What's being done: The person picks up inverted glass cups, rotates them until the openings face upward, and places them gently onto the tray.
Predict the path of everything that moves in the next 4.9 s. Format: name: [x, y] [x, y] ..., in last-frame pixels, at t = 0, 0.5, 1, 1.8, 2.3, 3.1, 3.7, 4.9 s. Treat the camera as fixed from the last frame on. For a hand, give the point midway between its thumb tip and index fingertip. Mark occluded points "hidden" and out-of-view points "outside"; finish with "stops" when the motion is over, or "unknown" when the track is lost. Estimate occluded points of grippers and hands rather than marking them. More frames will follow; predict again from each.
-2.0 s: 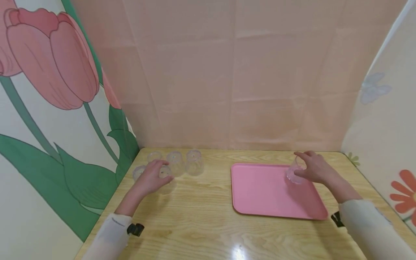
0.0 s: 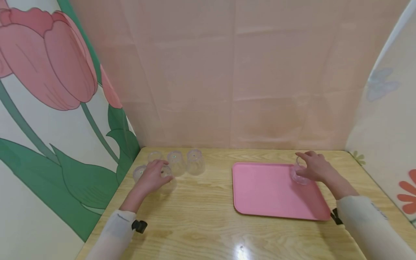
clear glass cup: [166, 178] [166, 177] [167, 178] [167, 178] [168, 179] [169, 179] [173, 180] [188, 179]
left hand: [177, 170] [177, 170] [177, 171] [177, 172] [177, 172] [178, 171] [183, 170] [198, 169]
right hand: [304, 163] [304, 162] [304, 163] [305, 162] [303, 161] [298, 161] [291, 164] [279, 167]

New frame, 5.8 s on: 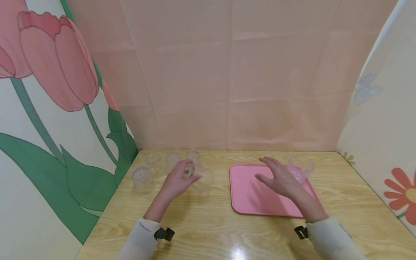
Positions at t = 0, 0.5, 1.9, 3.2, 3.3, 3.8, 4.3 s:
clear glass cup: [199, 176] [206, 175] [216, 174] [223, 174] [224, 174] [226, 174] [229, 173]
left hand: [204, 167] [209, 166] [218, 165] [223, 164] [223, 165] [226, 165] [227, 165]
right hand: [266, 167] [262, 167] [254, 167] [249, 165] [248, 165] stops

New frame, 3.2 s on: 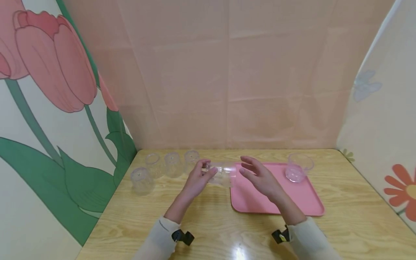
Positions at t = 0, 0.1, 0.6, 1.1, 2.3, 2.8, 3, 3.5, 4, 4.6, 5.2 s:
clear glass cup: [222, 174] [223, 174] [225, 173] [228, 173] [230, 172] [231, 172] [231, 172] [233, 172] [237, 172] [243, 173] [250, 174]
left hand: [222, 164] [222, 164] [225, 164] [226, 164] [229, 164] [230, 164] [230, 164] [228, 166] [221, 167] [212, 169] [206, 170]
right hand: [248, 164] [247, 165] [245, 164] [244, 164] [242, 162] [243, 163] [244, 163] [246, 162] [248, 163] [253, 164] [260, 165]

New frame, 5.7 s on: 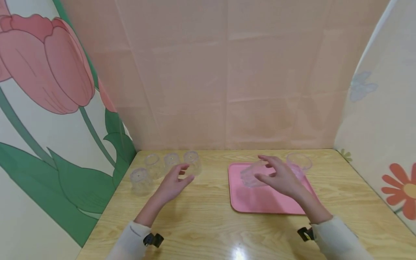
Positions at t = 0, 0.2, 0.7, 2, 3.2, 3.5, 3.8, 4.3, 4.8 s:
clear glass cup: [255, 175] [257, 174] [262, 174] [269, 170] [271, 167] stops
left hand: [199, 170] [196, 171] [187, 171] [169, 170] [160, 168] [159, 168] [157, 168] stops
right hand: [264, 165] [266, 165] [271, 165] [275, 163] [276, 160] [274, 160] [273, 161] stops

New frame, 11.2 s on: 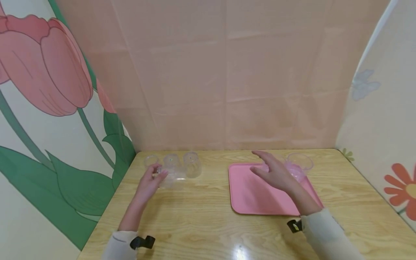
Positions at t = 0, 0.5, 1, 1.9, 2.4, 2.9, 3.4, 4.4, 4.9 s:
clear glass cup: [169, 176] [175, 175] [180, 175] [191, 174] [197, 174] [201, 174] [206, 173] [215, 173] [217, 172]
left hand: [171, 168] [177, 167] [181, 167] [192, 166] [197, 166] [201, 166] [206, 165] [215, 165] [217, 164]
right hand: [260, 159] [258, 161] [254, 163] [249, 164] unknown

